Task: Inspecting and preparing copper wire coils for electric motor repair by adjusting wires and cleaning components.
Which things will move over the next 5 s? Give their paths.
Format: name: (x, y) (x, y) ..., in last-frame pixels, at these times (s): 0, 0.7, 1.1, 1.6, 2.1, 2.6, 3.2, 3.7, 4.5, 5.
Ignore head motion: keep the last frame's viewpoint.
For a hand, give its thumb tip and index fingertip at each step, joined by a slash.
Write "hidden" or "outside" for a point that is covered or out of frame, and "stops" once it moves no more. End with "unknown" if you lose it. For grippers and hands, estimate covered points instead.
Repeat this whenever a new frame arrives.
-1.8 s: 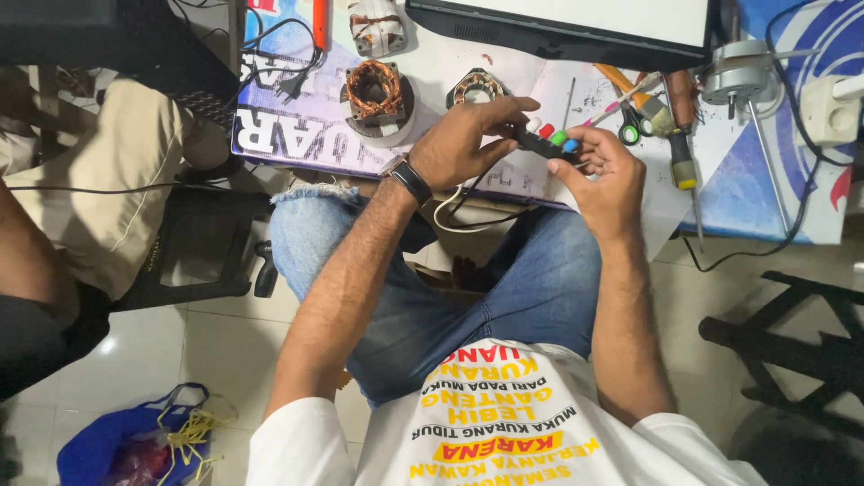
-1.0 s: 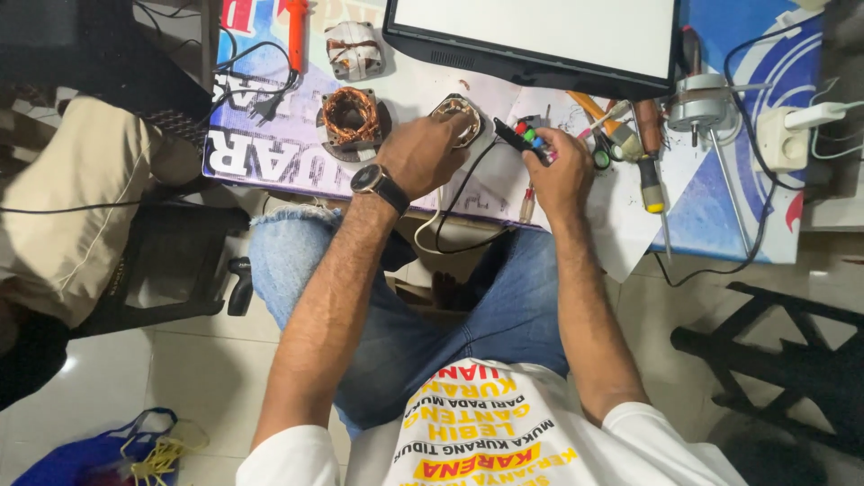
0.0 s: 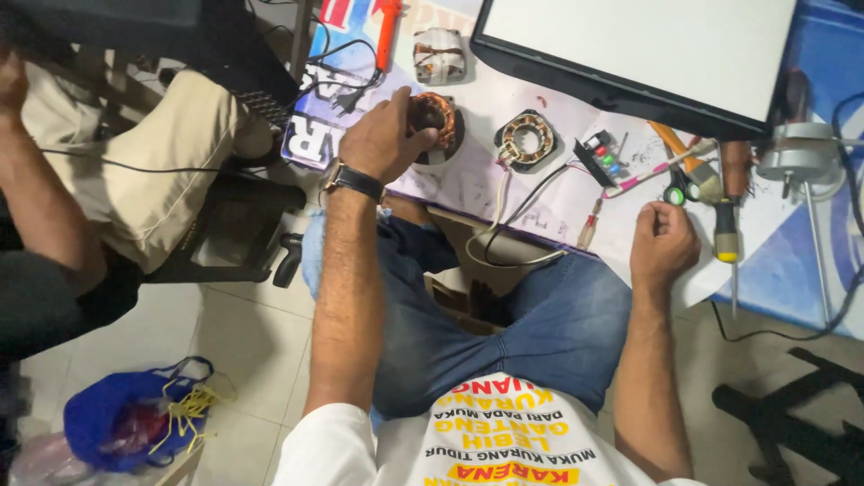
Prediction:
large stator with copper coils: (432, 121) (436, 110) (353, 38) (334, 41) (327, 48) (340, 46) (375, 47) (440, 97) (413, 130) (409, 132)
left hand: (430, 137)/(408, 105) (436, 143)/(426, 89) (317, 40)/(363, 18) (279, 41)/(359, 8) (275, 46)/(344, 15) (297, 48)/(361, 21) (423, 72)/(360, 13) (453, 124)/(428, 60) (436, 155)/(394, 91) (432, 140)/(394, 101)
right hand: (650, 210)/(652, 208) (652, 210)/(654, 209) (650, 208)/(651, 207) (652, 205)/(654, 206) (660, 203)/(662, 203) (661, 202)/(662, 203) (654, 204)/(656, 204) (650, 203)/(650, 202) (628, 209)/(630, 210) (623, 211)/(624, 213)

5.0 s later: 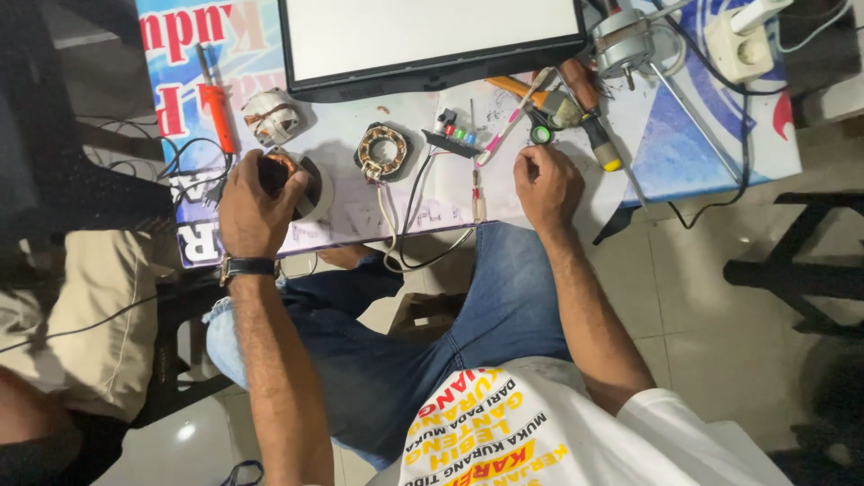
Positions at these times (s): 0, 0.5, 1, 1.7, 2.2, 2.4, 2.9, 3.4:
large stator with copper coils: (279, 177) (266, 163) (276, 165) stops
left hand: (305, 174)/(258, 154) (259, 174)/(219, 145) (224, 211)/(226, 197) (264, 235)/(262, 234) (263, 241)/(261, 238) (264, 237)/(262, 234) (263, 240)/(264, 239) (263, 221)/(266, 233)
right hand: (520, 158)/(521, 159) (513, 159)/(513, 162) (513, 152)/(512, 153) (518, 169)/(518, 169) (513, 170)/(514, 169) (516, 170)/(517, 170) (528, 179)/(525, 168) (600, 157)/(615, 143)

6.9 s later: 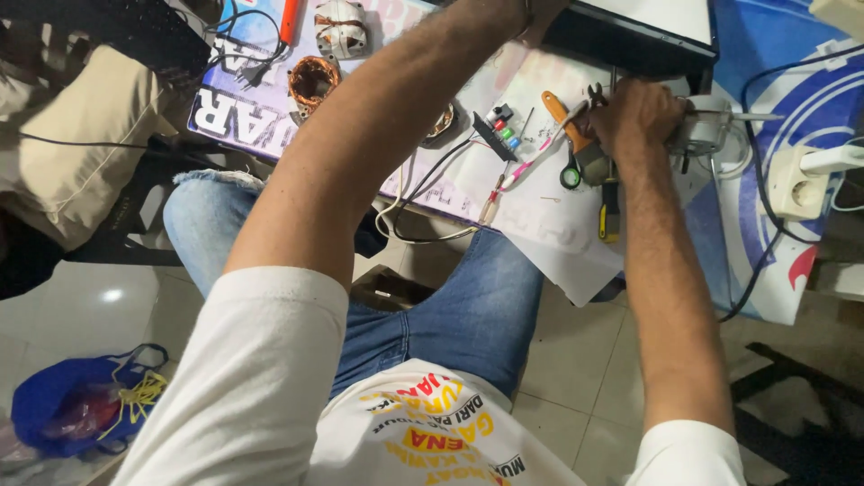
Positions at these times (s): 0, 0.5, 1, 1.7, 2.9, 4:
large stator with copper coils: (312, 84) (312, 84) (312, 84) (312, 84) (325, 109) (322, 106)
orange-handled cutting pliers: hidden (633, 94) (680, 127) (461, 377) (343, 246) (373, 233)
black-framed white light panel: hidden hidden hidden (564, 10) (529, 30) (529, 30)
right hand: (604, 105)/(626, 104) (635, 103)/(639, 102) (685, 130)/(698, 130) (498, 388)/(481, 354) (341, 254)/(325, 225) (372, 233)/(355, 224)

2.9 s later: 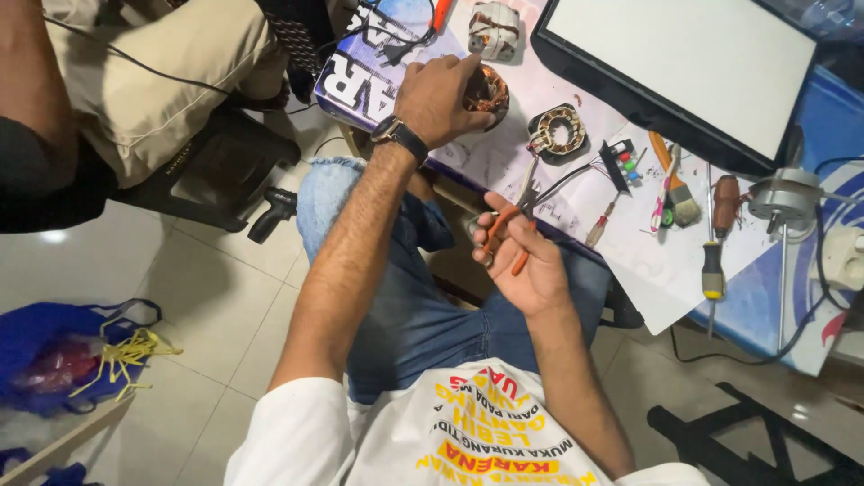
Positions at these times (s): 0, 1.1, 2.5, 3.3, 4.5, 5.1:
large stator with copper coils: (483, 94) (493, 91) (502, 90) (503, 94) (508, 94) (514, 96)
orange-handled cutting pliers: (513, 223) (510, 217) (502, 197) (488, 165) (493, 163) (501, 149)
left hand: (490, 120)/(479, 61) (477, 112)/(485, 100) (495, 108)/(497, 85) (498, 100)/(489, 101) (503, 94)/(491, 102) (513, 89)/(498, 99)
right hand: (516, 229)/(491, 200) (514, 217)/(490, 206) (508, 189)/(484, 182) (493, 151)/(460, 148) (503, 144)/(467, 146) (516, 132)/(475, 138)

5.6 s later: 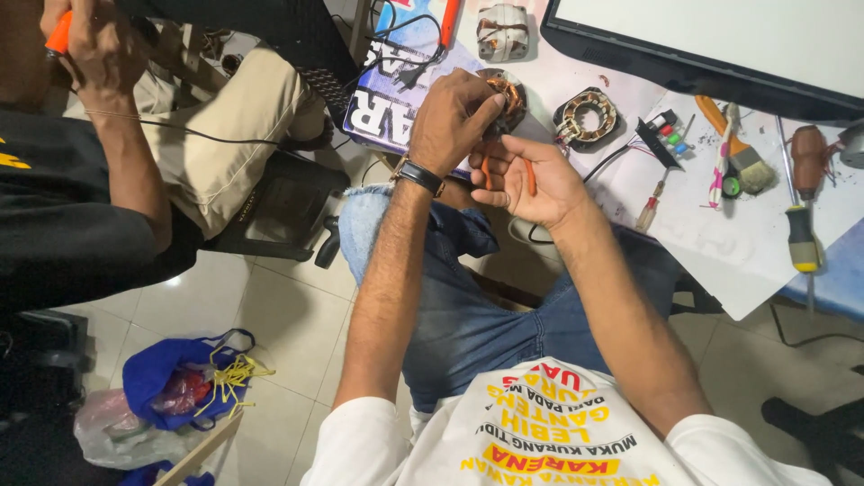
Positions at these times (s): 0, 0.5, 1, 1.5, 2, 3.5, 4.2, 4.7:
large stator with copper coils: (505, 100) (507, 102) (509, 101) (509, 101) (510, 105) (487, 115) (475, 113) (489, 124)
orange-handled cutting pliers: (504, 157) (505, 160) (504, 159) (497, 156) (496, 155) (719, 210) (756, 228) (757, 238)
left hand: (499, 101)/(492, 110) (502, 108)/(493, 113) (499, 95)/(495, 95) (508, 114)/(501, 112) (507, 121)/(503, 108) (491, 90)/(480, 75) (478, 94)/(460, 88) (475, 87)/(466, 82)
right hand: (510, 139)/(479, 150) (510, 138)/(478, 152) (509, 135)/(490, 155) (491, 140)/(499, 164) (485, 151)/(498, 175) (705, 203)/(704, 226) (747, 215)/(746, 220) (749, 224)/(748, 227)

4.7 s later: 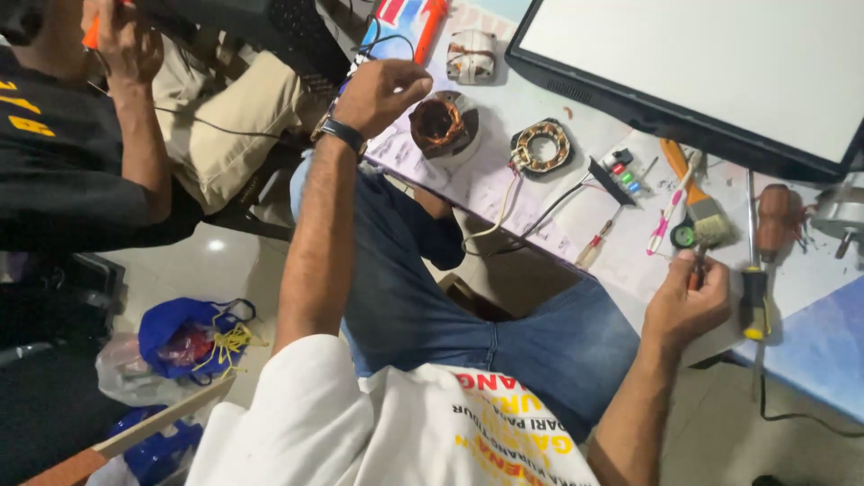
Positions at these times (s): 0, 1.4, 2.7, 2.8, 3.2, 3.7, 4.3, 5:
large stator with copper coils: (440, 123) (447, 121) (447, 123) (446, 125) (455, 122) (459, 126) (463, 131) (466, 138)
orange-handled cutting pliers: (697, 270) (723, 265) (713, 261) (717, 264) (646, 242) (470, 169) (468, 154) (473, 156)
left hand: (426, 86)/(422, 81) (434, 100)/(443, 89) (461, 91)/(445, 103) (449, 87)/(446, 81) (428, 99)/(432, 99) (433, 103)/(436, 100) (453, 108)/(442, 104) (450, 107)/(457, 109)
right hand: (689, 254)/(690, 258) (718, 252)/(701, 252) (704, 250)/(691, 249) (710, 254)/(696, 252) (643, 240)/(648, 221) (463, 181)/(473, 174) (465, 175)/(475, 168) (465, 172)/(476, 164)

